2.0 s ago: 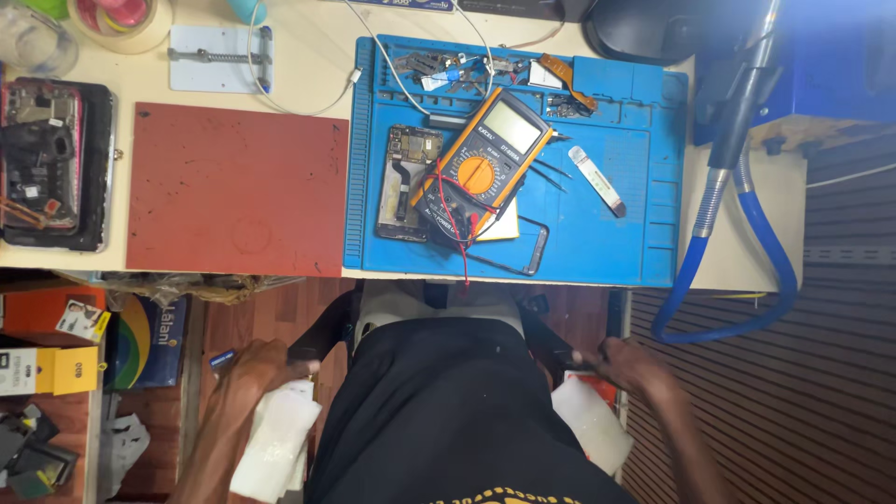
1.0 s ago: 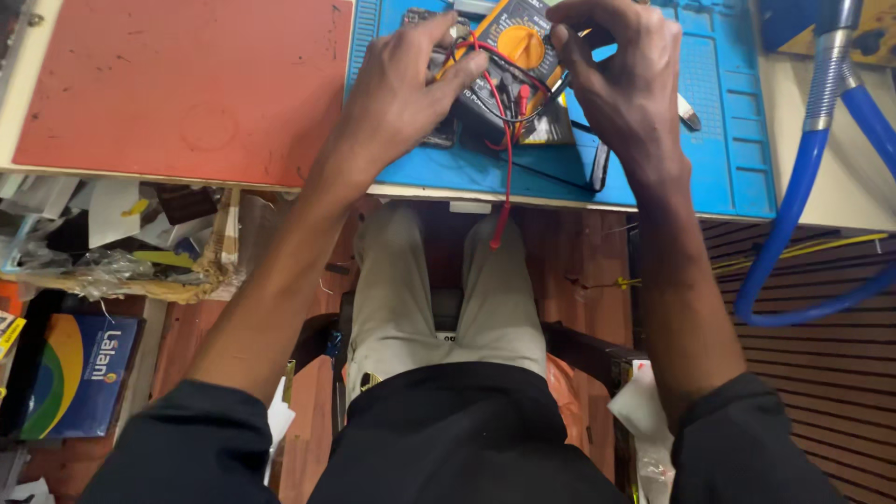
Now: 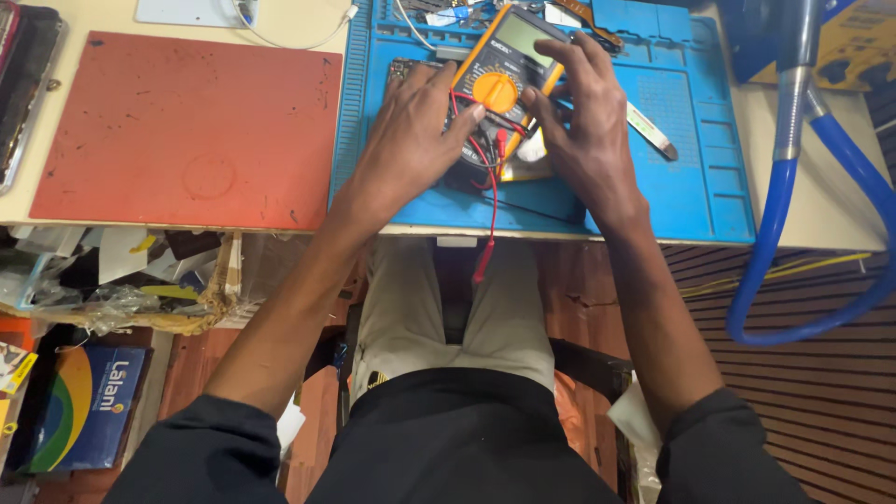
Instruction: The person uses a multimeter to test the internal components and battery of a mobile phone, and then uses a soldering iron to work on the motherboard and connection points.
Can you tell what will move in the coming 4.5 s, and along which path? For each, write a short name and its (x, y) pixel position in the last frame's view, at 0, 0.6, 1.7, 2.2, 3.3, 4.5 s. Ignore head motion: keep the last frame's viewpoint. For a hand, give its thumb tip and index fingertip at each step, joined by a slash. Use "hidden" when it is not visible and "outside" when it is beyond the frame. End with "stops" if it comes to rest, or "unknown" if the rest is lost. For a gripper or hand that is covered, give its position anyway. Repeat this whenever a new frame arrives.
orange and black digital multimeter: (500, 88) (463, 104) (465, 98) (469, 100) (480, 98) (477, 91)
left hand: (482, 108)/(465, 66) (465, 141)/(454, 112) (460, 157)/(448, 124) (459, 178)/(451, 136) (459, 102)/(428, 119) (458, 108)/(420, 106)
right hand: (527, 91)/(544, 45) (504, 110)/(506, 71) (490, 119)/(504, 70) (487, 122)/(505, 68) (491, 128)/(507, 75) (485, 148)/(499, 86)

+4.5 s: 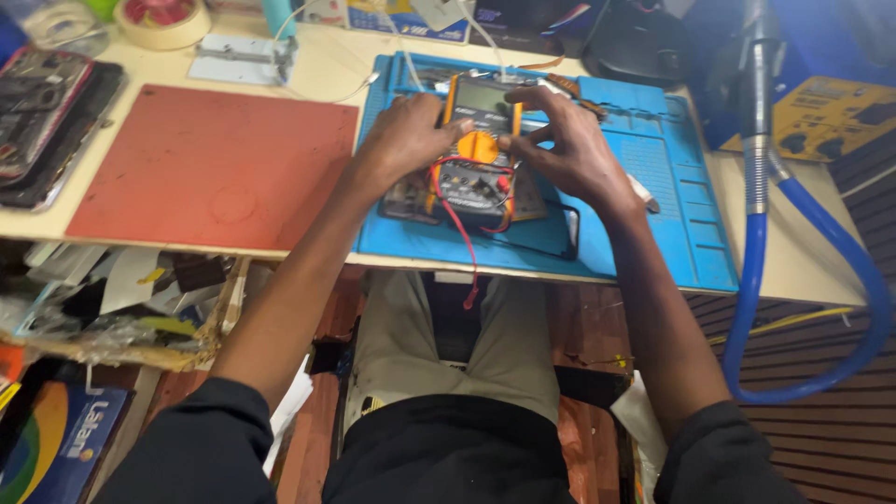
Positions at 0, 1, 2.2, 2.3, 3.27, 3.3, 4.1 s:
orange and black digital multimeter: (479, 146) (482, 145) (475, 116) (475, 115) (481, 113) (480, 112) (457, 81)
left hand: (471, 125)/(437, 129) (479, 123)/(451, 122) (460, 80)/(456, 69) (459, 81)/(455, 67) (466, 83)/(455, 58) (466, 84)/(455, 58) (437, 35)/(438, 21)
right hand: (497, 143)/(508, 97) (498, 132)/(511, 81) (491, 137)/(494, 123) (485, 138)/(495, 127) (482, 127)/(505, 149) (483, 127)/(506, 149) (490, 143)/(480, 125)

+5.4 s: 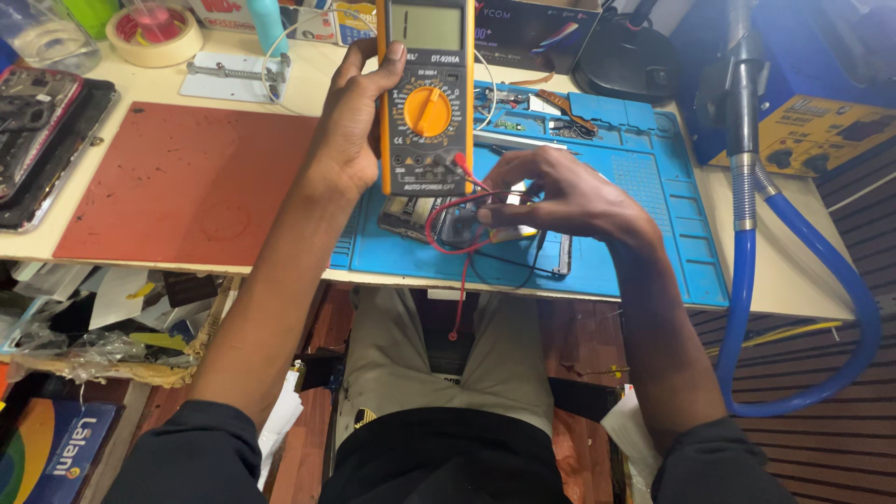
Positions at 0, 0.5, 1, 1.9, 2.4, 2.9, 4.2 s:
orange and black digital multimeter: (427, 95) (430, 107) (451, 137) (360, 152) (340, 173) stops
red test probe with lead: (458, 315) (484, 318) (564, 322) (584, 277) (568, 270) (573, 271) (582, 278)
black test probe with lead: (539, 245) (564, 246) (572, 242) (634, 207) (554, 243) (560, 247) (584, 238)
left hand: (399, 48)/(402, 41) (408, 62)/(407, 41) (440, 99)/(429, 55) (364, 115)/(365, 77) (523, 146)/(531, 147) (514, 168)/(482, 127) (467, 175)/(487, 158)
right hand: (484, 217)/(487, 206) (588, 207)/(568, 183) (572, 125)/(586, 110) (624, 110)/(618, 104) (506, 126)/(510, 106) (503, 136)/(510, 110) (510, 209)/(494, 151)

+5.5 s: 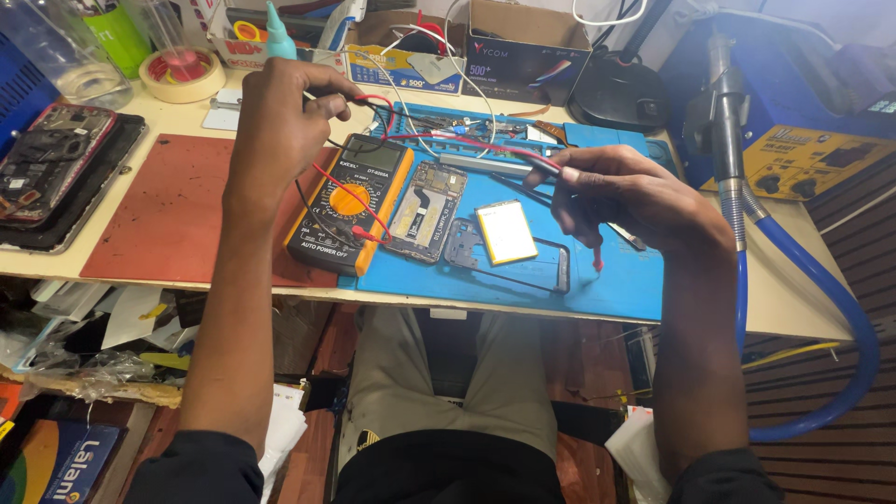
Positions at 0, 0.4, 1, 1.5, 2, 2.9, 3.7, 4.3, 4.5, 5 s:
red test probe with lead: (594, 245) (562, 258) (535, 181) (685, 58) (530, 145) (522, 147) (516, 147) (520, 148) (517, 150) (511, 154)
black test probe with lead: (549, 171) (532, 161) (492, 147) (347, 88) (446, 144) (446, 144) (428, 143) (433, 142) (430, 154) (427, 163)
left hand: (342, 101)/(357, 88) (390, 93)/(370, 87) (477, 120)/(491, 115) (353, 82)/(338, 66) (455, 126)/(452, 127) (450, 122)/(444, 121) (436, 127)/(428, 121) (432, 133)/(429, 123) (387, 138)/(392, 102) (355, 202)/(337, 182)
right hand: (572, 172)/(544, 173) (537, 161)/(516, 157) (494, 198)/(494, 136) (649, 110)/(629, 127) (528, 160)/(513, 160) (499, 165)/(498, 156) (483, 170)/(487, 157) (483, 172)/(492, 156) (479, 176)/(486, 162) (472, 182)/(481, 168)

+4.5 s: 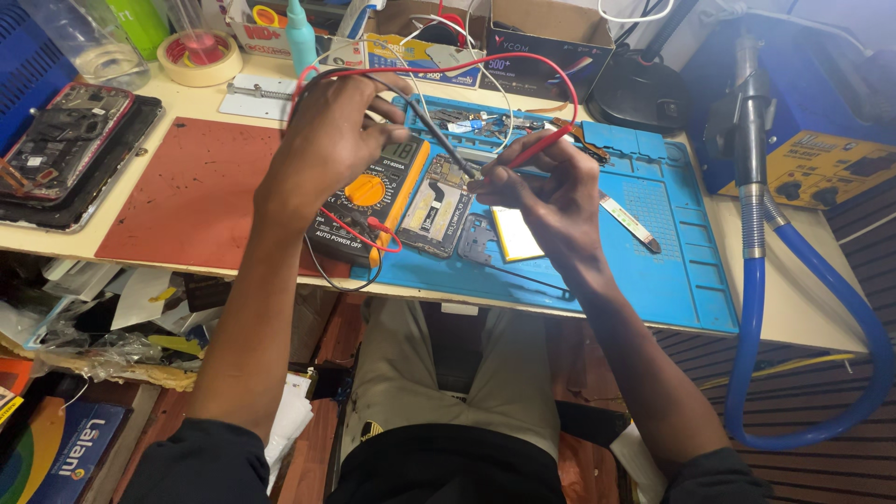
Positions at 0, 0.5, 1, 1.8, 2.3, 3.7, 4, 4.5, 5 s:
red test probe with lead: (538, 147) (531, 151) (526, 153) (528, 152) (532, 150) (557, 173) (544, 176) stops
black test probe with lead: (447, 147) (445, 157) (442, 161) (441, 158) (435, 136) (502, 183) (499, 183) (498, 186) (486, 179)
left hand: (403, 130)/(410, 93) (366, 194)/(349, 173) (366, 191)/(352, 174) (411, 179)/(393, 167) (442, 145)/(433, 137) (515, 194)/(521, 190) (508, 199)/(505, 187) (511, 206)/(502, 203) (498, 195)/(487, 189)
right hand: (498, 172)/(505, 158) (490, 177)/(499, 163) (488, 178)/(495, 166) (489, 177)/(496, 164) (487, 172)/(495, 159) (537, 198)/(552, 195) (523, 210)/(536, 194) (530, 193)/(546, 181) (531, 197)/(535, 183)

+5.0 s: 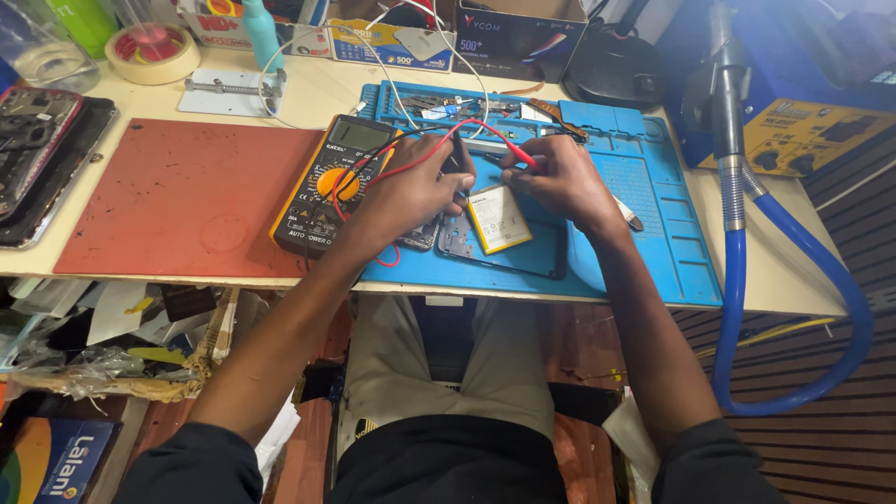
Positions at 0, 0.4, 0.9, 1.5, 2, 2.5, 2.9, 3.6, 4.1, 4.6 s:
red test probe with lead: (522, 157) (524, 161) (530, 163) (514, 172) (512, 168) (502, 169) (511, 152) (528, 166) stops
white phone battery with yellow edges: (498, 220) (508, 220) (511, 223) (468, 236) (462, 244) stops
left hand: (472, 178)/(461, 173) (462, 173)/(459, 170) (472, 177)/(468, 167) (476, 173)/(468, 167) (476, 178)/(482, 152) (484, 171)/(476, 167) (479, 178)/(470, 178) (483, 189)/(475, 180) (483, 185)/(470, 177) (482, 180)/(469, 175)
right hand: (507, 179)/(510, 163) (501, 179)/(503, 176) (506, 182)/(508, 181) (485, 204)/(485, 200) (509, 197)/(501, 185) (510, 202)/(512, 179) (520, 186)/(502, 172) (504, 198)/(502, 188) stops

